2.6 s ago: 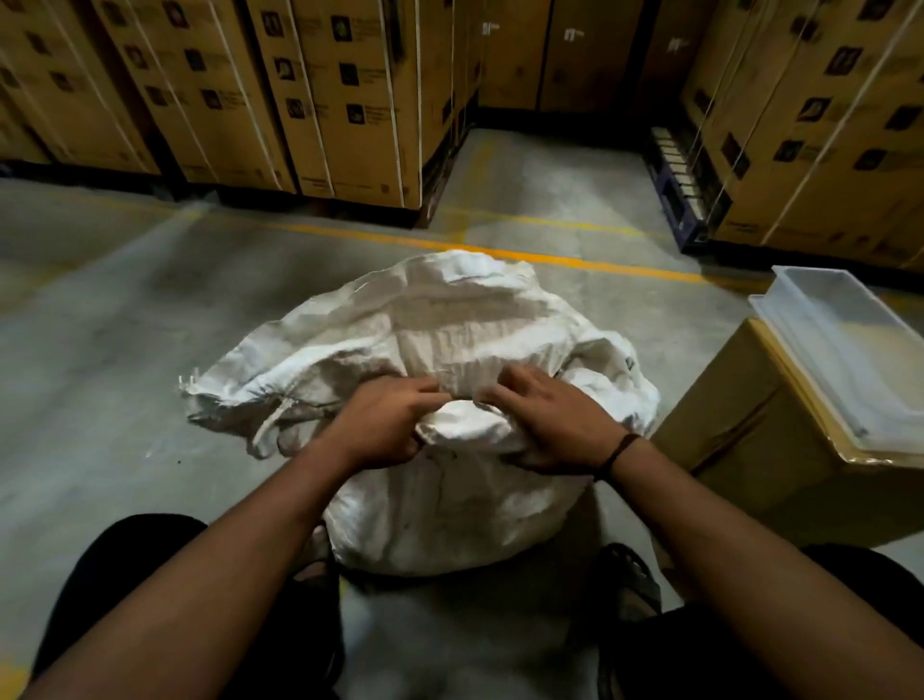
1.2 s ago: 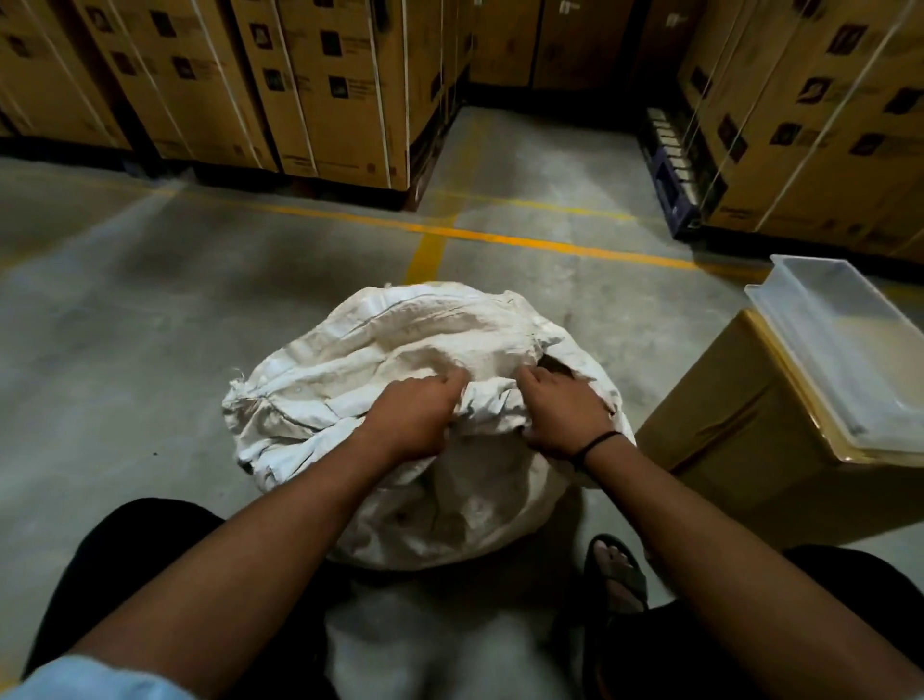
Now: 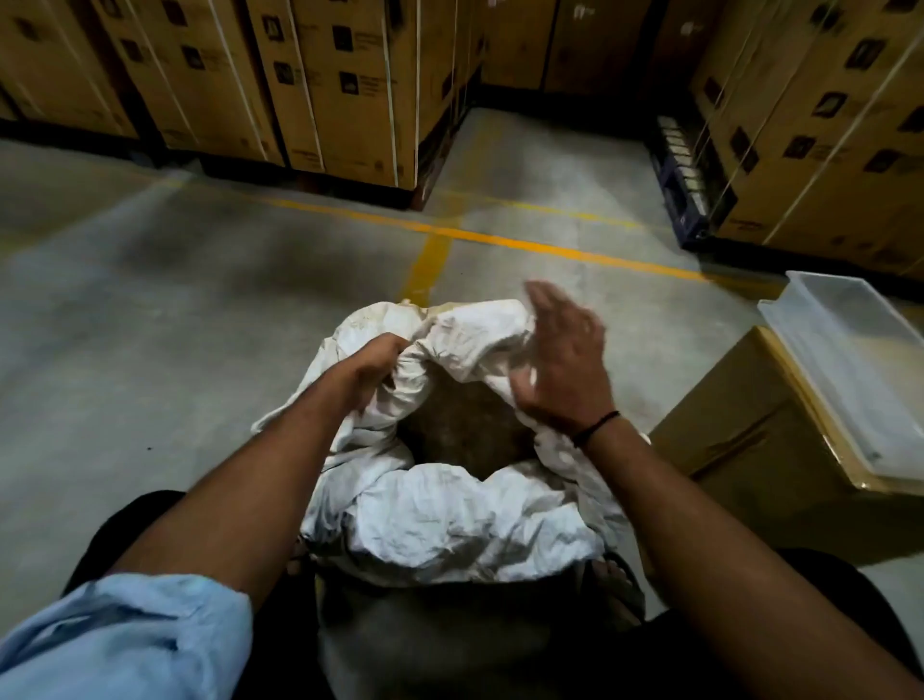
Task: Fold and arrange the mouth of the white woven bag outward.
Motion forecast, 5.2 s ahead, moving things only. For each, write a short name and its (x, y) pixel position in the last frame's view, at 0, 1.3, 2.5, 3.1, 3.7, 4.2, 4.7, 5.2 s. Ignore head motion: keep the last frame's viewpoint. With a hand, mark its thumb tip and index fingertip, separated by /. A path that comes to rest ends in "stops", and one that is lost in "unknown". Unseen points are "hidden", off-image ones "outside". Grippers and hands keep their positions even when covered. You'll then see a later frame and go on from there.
white woven sack: (450, 455) (454, 437) (458, 431) (467, 455) (457, 435) (450, 442) (453, 454) (451, 438)
left hand: (406, 360)/(421, 373) (383, 294)/(387, 307) (285, 343)/(254, 346) (411, 355)/(409, 358) (350, 327)/(335, 339) (403, 375)/(337, 352) (401, 427)/(319, 483) (325, 433)/(364, 438)
right hand: (519, 369)/(533, 288) (514, 335)/(572, 318) (618, 365)/(625, 374) (457, 404)/(478, 330) (453, 305)/(467, 309) (518, 306)/(563, 280) (590, 451)/(579, 468) (614, 405)/(588, 404)

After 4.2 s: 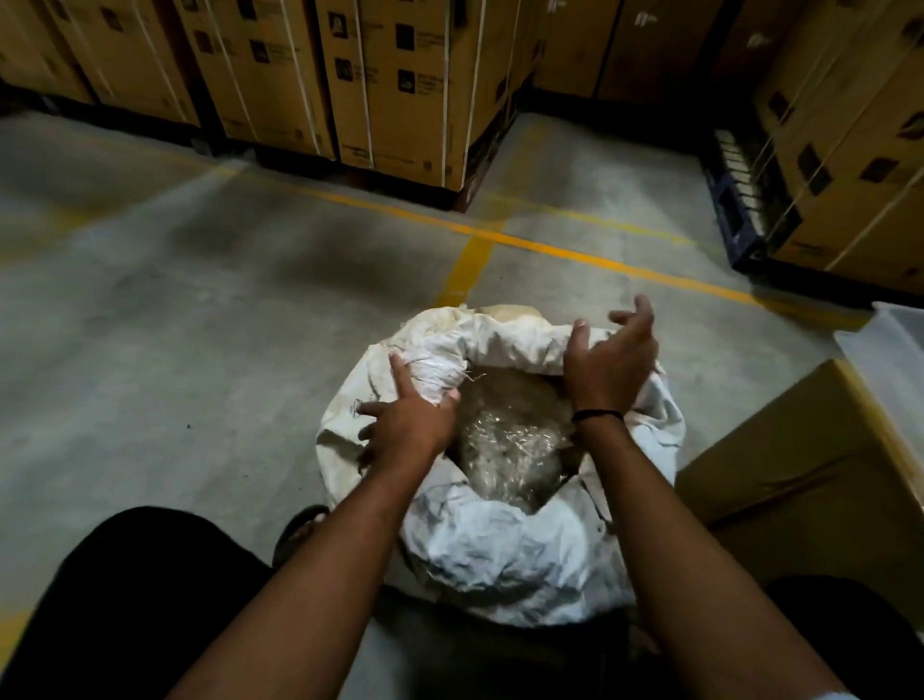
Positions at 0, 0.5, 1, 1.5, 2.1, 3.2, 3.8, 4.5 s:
left hand: (453, 385)/(387, 354) (448, 440)/(356, 488) (370, 439)/(407, 446) (470, 368)/(365, 322) (491, 541)/(494, 407) (486, 511)/(505, 473) (492, 502)/(494, 474) (526, 525)/(524, 493)
right hand: (584, 323)/(636, 300) (646, 486)/(627, 500) (683, 442)/(651, 436) (549, 521)/(581, 395) (531, 470)/(521, 419) (510, 551)/(507, 448) (531, 525)/(524, 429) (581, 505)/(551, 445)

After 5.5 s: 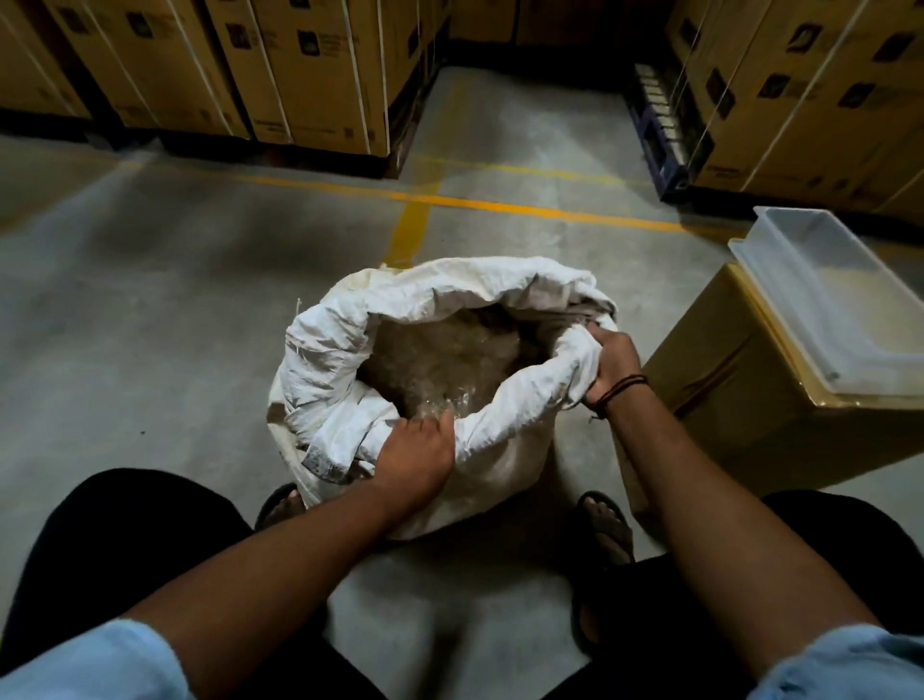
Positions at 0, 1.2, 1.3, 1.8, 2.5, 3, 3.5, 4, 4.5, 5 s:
white woven sack: (440, 387) (454, 394) (450, 390) (443, 382) (430, 386) (432, 376) (442, 368) (425, 374) (432, 384) (440, 372)
left hand: (436, 445)/(440, 413) (380, 287)/(399, 289) (395, 278)/(401, 292) (356, 307)/(288, 314) (306, 350)/(334, 344) (401, 320)/(326, 269) (331, 268)/(333, 279) (305, 280)/(255, 287) (509, 446)/(499, 390) (489, 443)/(501, 396)
right hand: (589, 318)/(565, 311) (548, 294)/(532, 306) (550, 306)/(541, 312) (434, 326)/(465, 286) (366, 452)/(400, 354) (408, 417)/(415, 344) (403, 454)/(413, 370) (366, 432)/(397, 353) (551, 387)/(642, 386) (574, 364)/(561, 367)

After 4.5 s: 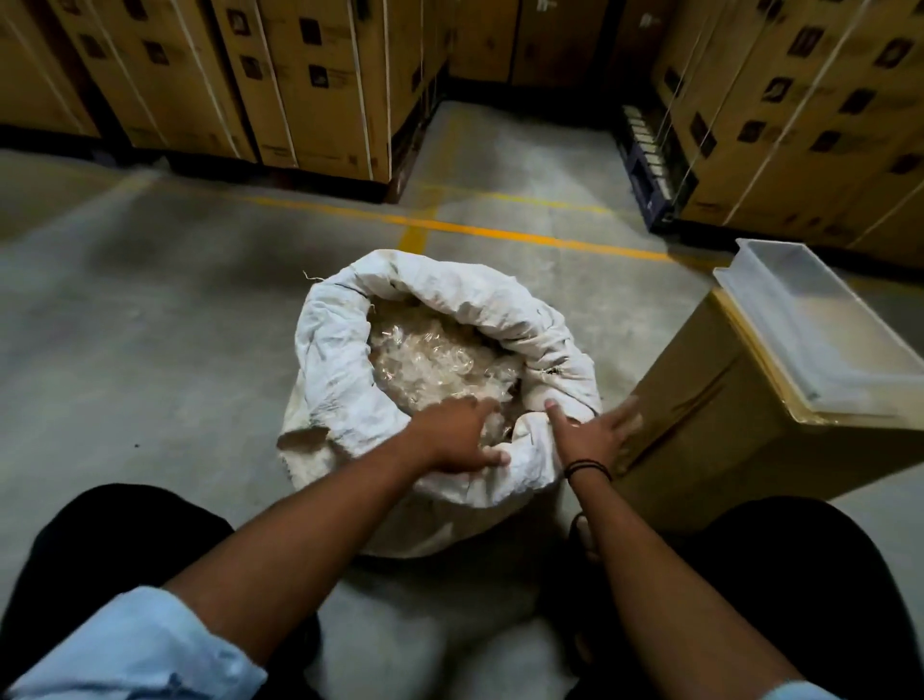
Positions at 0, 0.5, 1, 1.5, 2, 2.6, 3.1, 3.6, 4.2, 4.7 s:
left hand: (508, 458)/(498, 405) (488, 455)/(500, 410) (408, 473)/(436, 392) (363, 480)/(410, 408) (370, 475)/(417, 399) (376, 473)/(409, 417) (374, 406)/(398, 365) (406, 360)/(353, 294) (336, 332)/(341, 338) (329, 303)/(291, 290)
right hand: (548, 402)/(634, 402) (569, 381)/(556, 384) (484, 378)/(505, 299) (441, 512)/(442, 414) (410, 498)/(420, 402) (445, 472)/(440, 426) (409, 441)/(416, 379) (537, 363)/(610, 348) (589, 340)/(593, 352) (566, 320)/(633, 298)

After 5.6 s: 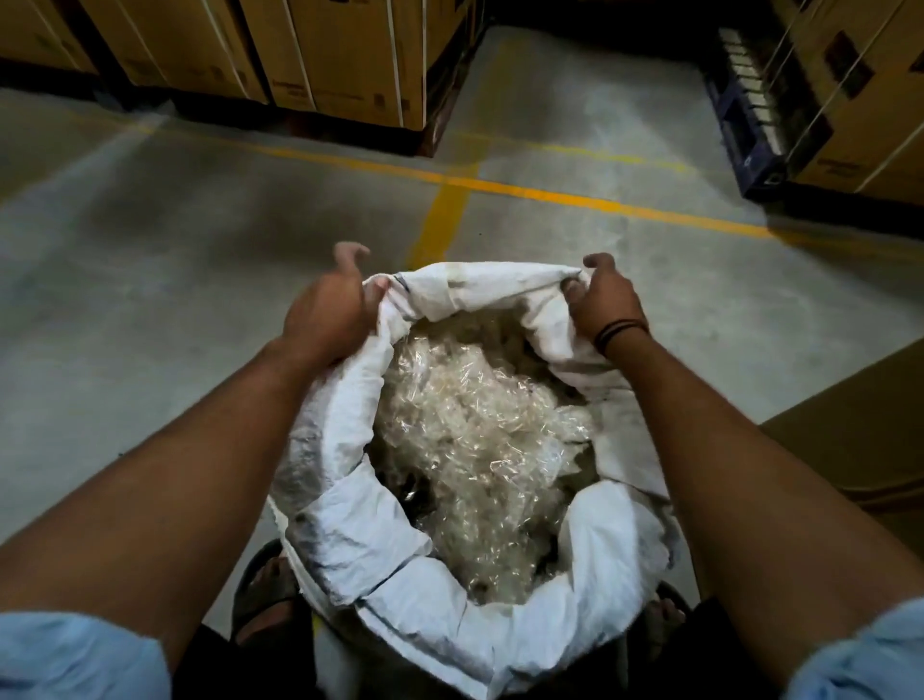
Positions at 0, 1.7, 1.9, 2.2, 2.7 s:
white woven sack: (474, 469) (473, 459) (475, 473) (471, 515) (480, 543)
right hand: (567, 278)/(584, 263) (703, 423)/(686, 419) (670, 403)/(688, 420) (646, 404)/(761, 351) (539, 644)/(546, 487)

